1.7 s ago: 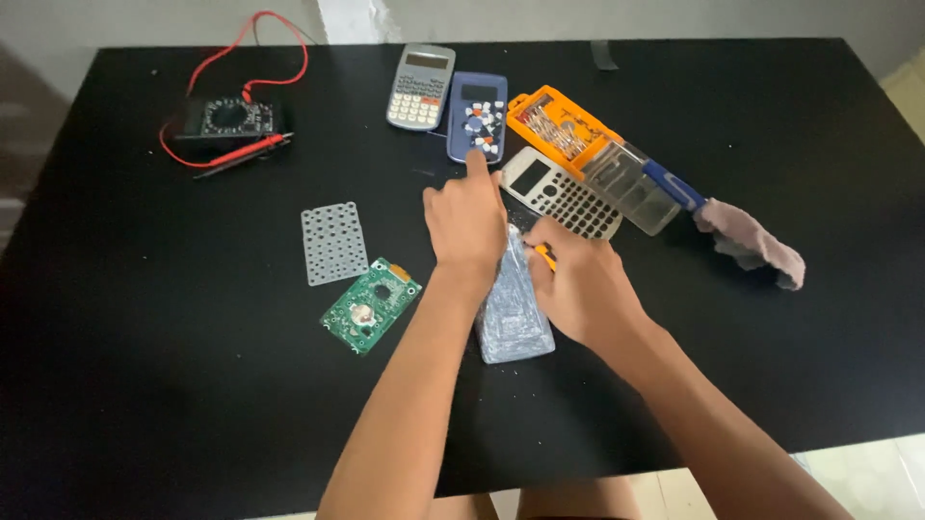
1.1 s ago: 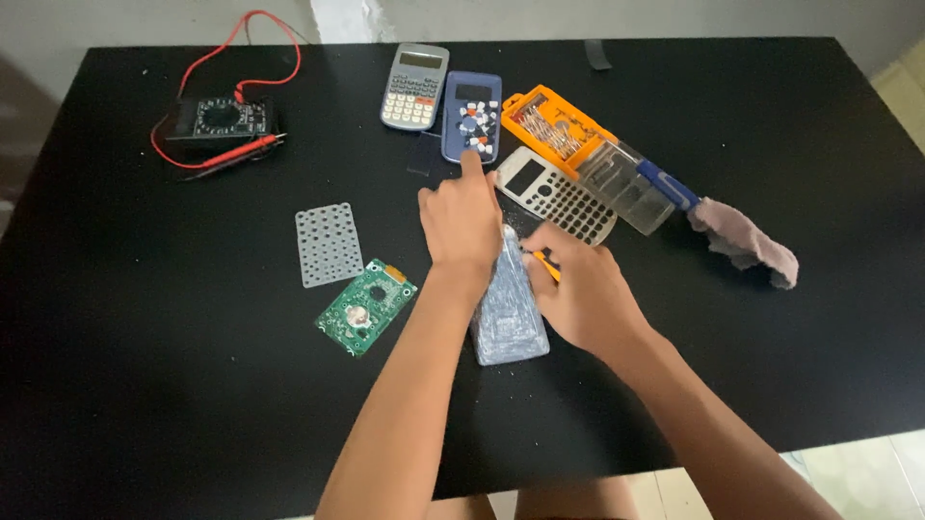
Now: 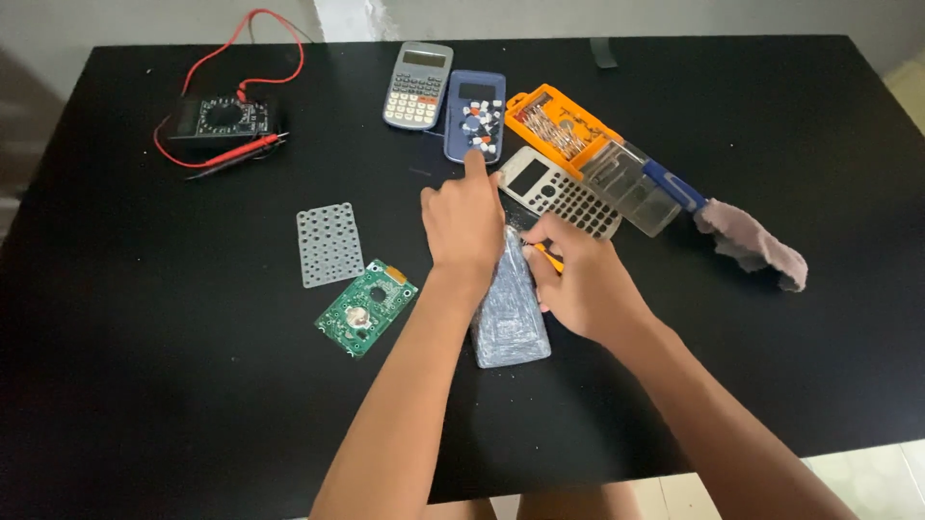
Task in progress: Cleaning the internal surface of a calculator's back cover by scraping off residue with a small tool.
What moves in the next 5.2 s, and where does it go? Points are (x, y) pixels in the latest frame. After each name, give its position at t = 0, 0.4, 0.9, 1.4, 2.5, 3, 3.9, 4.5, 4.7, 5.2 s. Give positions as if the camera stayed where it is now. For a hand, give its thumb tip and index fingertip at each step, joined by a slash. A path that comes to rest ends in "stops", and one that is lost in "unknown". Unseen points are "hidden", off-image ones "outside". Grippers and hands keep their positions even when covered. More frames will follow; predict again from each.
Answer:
small orange-handled scraping tool: (549, 257) (551, 259) (548, 256) (540, 253) (534, 253) (530, 245) (533, 257) (529, 259) (528, 252) (522, 248)

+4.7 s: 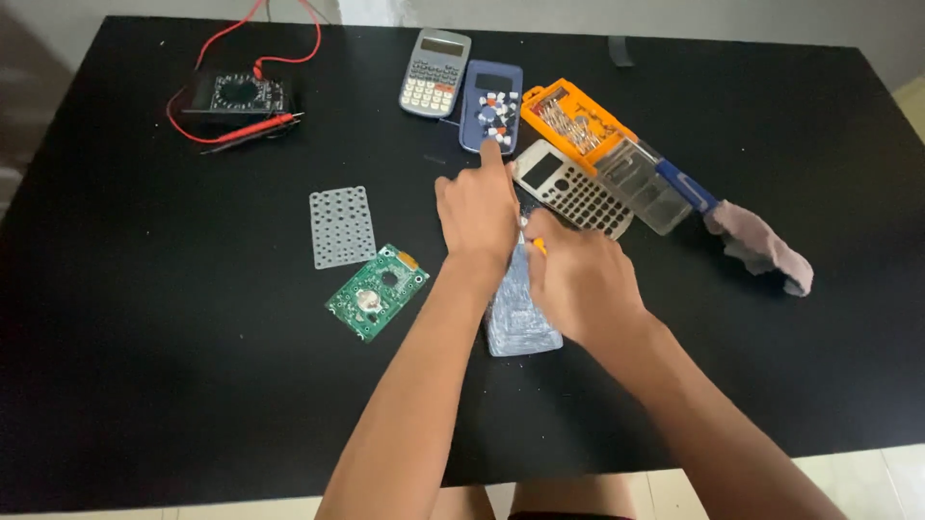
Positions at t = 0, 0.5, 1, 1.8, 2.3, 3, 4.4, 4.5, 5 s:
small orange-handled scraping tool: (539, 246) (534, 241) (545, 250) (549, 264) (548, 264) (545, 259) (566, 200) (571, 197) (582, 187)
left hand: (510, 166)/(495, 170) (507, 168)/(493, 167) (509, 166)/(493, 167) (509, 164)/(495, 168) (509, 163)/(492, 160) (508, 165)/(492, 164) (479, 148)/(478, 168) (478, 159)/(479, 175) (527, 271)/(492, 196)
right hand: (537, 248)/(531, 245) (530, 245)/(529, 241) (531, 251)/(532, 242) (537, 259)/(531, 262) (539, 263)/(533, 261) (539, 263)/(532, 257) (574, 191)/(552, 196) (579, 189)/(558, 193) (586, 183)/(573, 177)

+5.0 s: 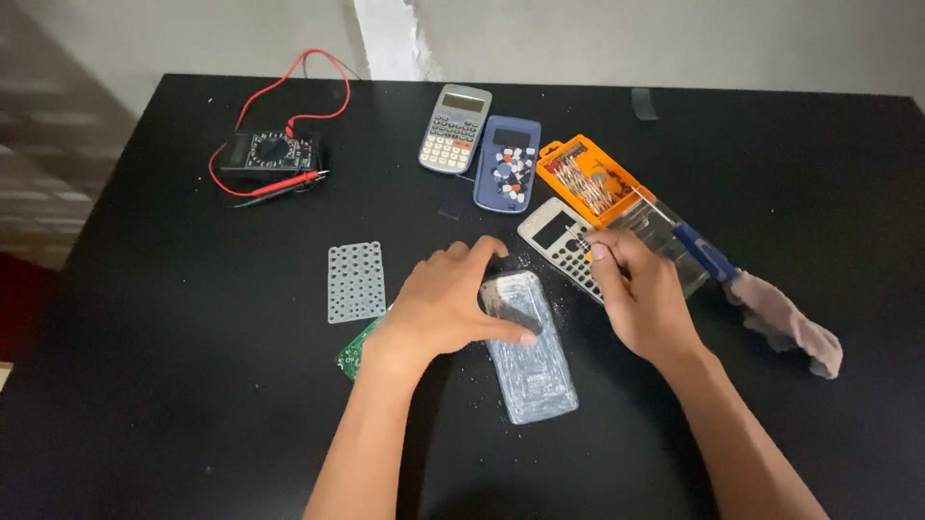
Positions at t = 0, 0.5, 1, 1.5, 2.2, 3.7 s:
scratched blue-gray calculator back cover: (528, 345) (541, 329) (528, 250) (521, 298) (499, 288) (506, 282)
small orange-handled scraping tool: (593, 254) (599, 247) (630, 256) (627, 259) (581, 283) (568, 366)
left hand: (528, 344)/(501, 260) (542, 329)/(534, 256) (512, 254)/(492, 217) (517, 291)/(514, 294) (501, 214)/(487, 221) (517, 218)/(482, 213)
right hand: (597, 252)/(585, 243) (604, 245)/(580, 248) (591, 258)/(589, 254) (585, 273)/(602, 254) (555, 267)/(556, 263) (552, 365)/(552, 334)

